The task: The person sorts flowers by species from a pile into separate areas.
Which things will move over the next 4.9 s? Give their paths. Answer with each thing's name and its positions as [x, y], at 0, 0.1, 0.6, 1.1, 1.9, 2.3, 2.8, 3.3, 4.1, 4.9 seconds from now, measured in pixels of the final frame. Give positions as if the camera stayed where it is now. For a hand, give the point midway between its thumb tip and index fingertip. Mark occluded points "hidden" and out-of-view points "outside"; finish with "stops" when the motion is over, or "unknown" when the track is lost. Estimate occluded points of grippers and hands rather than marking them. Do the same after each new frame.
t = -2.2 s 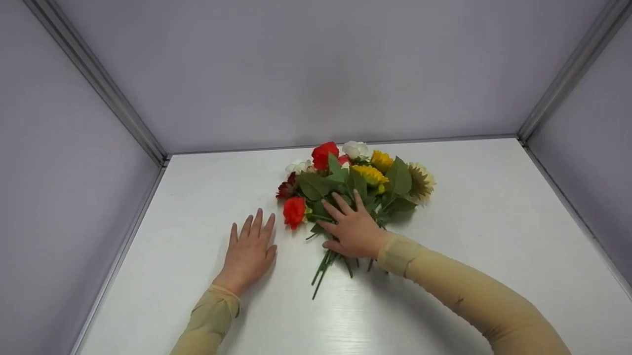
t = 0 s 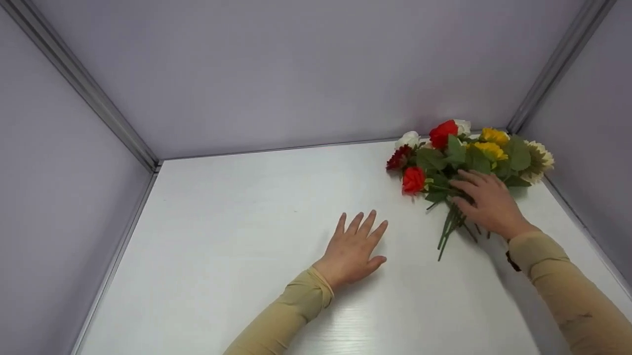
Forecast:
red rose: [462, 162] [463, 163] [463, 163] [463, 165] [432, 160] [349, 176] [336, 184] [338, 186] [200, 207] [191, 214]
left hand: [386, 238] [378, 237] [402, 235] [425, 247] [383, 216] [351, 196] [345, 206] [346, 209] [202, 213] [189, 221]
right hand: [452, 190] [471, 184] [494, 211] [496, 215] [438, 205] [365, 225] [348, 240] [346, 246] [305, 244] unknown

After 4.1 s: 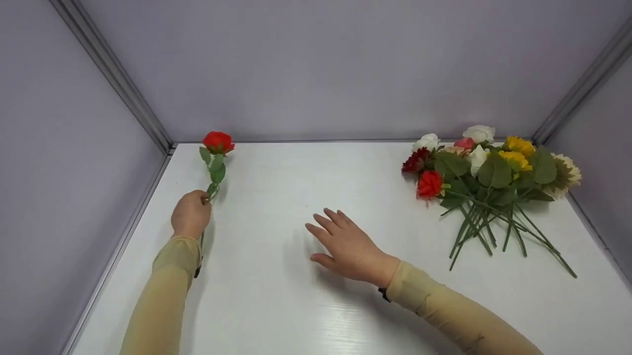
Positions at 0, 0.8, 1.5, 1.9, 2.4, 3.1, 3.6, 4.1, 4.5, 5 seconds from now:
red rose: [474, 200] [474, 200] [474, 200] [474, 200] [474, 201] [474, 201] [471, 200] [400, 176] [349, 176] [344, 180]
left hand: [212, 198] [198, 205] [239, 182] [352, 224] [425, 273] unknown

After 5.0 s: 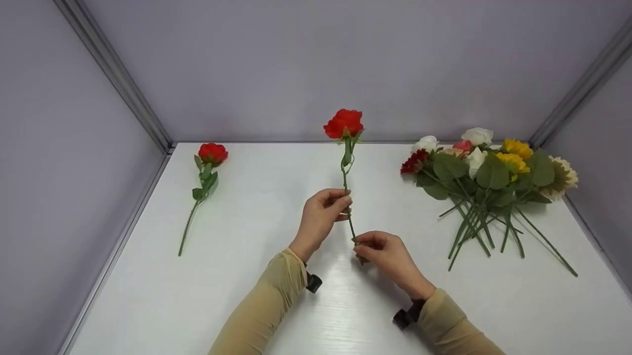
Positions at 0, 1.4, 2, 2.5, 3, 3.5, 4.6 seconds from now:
red rose: [345, 179] [234, 178] [204, 194] stops
left hand: [351, 194] [229, 190] [195, 199] [193, 203] [212, 186] [307, 197] [440, 283]
right hand: [355, 242] [332, 236] [317, 240] [318, 245] [338, 234] [412, 207] [477, 226]

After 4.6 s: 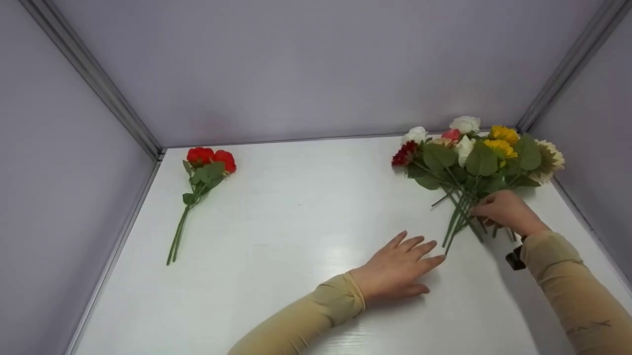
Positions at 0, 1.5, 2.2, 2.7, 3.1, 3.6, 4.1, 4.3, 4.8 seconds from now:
small cream sunflower: [449, 169] [350, 174] [342, 180] [342, 180] [304, 181] [275, 190] [278, 190] stops
left hand: [435, 271] [352, 187] [345, 193] [345, 196] [306, 195] [275, 201] [277, 201] [278, 199] [297, 186]
right hand: [469, 213] [359, 224] [346, 233] [344, 233] [338, 220] [320, 216] [325, 217] [330, 215] [364, 198]

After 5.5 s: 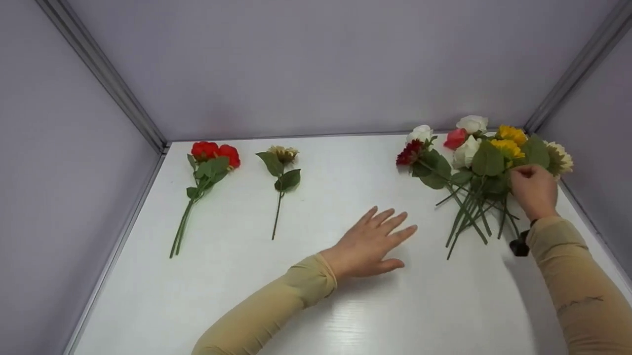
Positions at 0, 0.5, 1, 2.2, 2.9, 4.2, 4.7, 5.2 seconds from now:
large cream sunflower: [539, 164] [525, 177] [524, 177] [512, 159] [381, 184] [342, 181] [291, 175] [292, 185]
left hand: [409, 243] [446, 278] [443, 278] [423, 244] [376, 232] [336, 216] [286, 201] [284, 205]
right hand: [509, 169] [519, 186] [515, 189] [498, 165] [379, 182] [356, 190] [331, 206] [333, 212]

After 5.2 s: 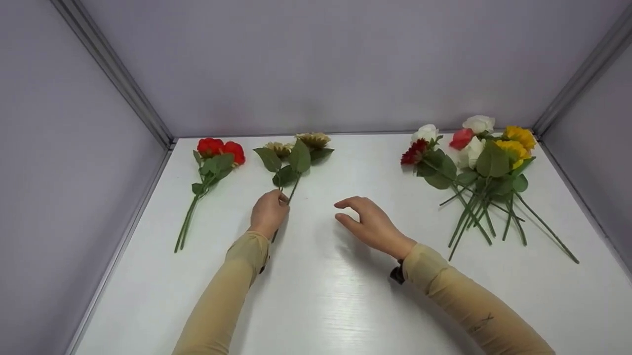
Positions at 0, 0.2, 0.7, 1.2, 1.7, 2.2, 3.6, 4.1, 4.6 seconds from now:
yellow sunflower: [495, 177] [495, 177] [495, 177] [495, 177] [494, 180] [493, 180] [395, 179] [379, 179] [376, 180]
left hand: [288, 202] [289, 201] [329, 200] [399, 240] [443, 275] [445, 277] [392, 228] [378, 225] [375, 222]
right hand: [337, 210] [339, 211] [371, 199] [445, 178] [487, 189] [489, 193] [395, 169] [380, 178] [376, 180]

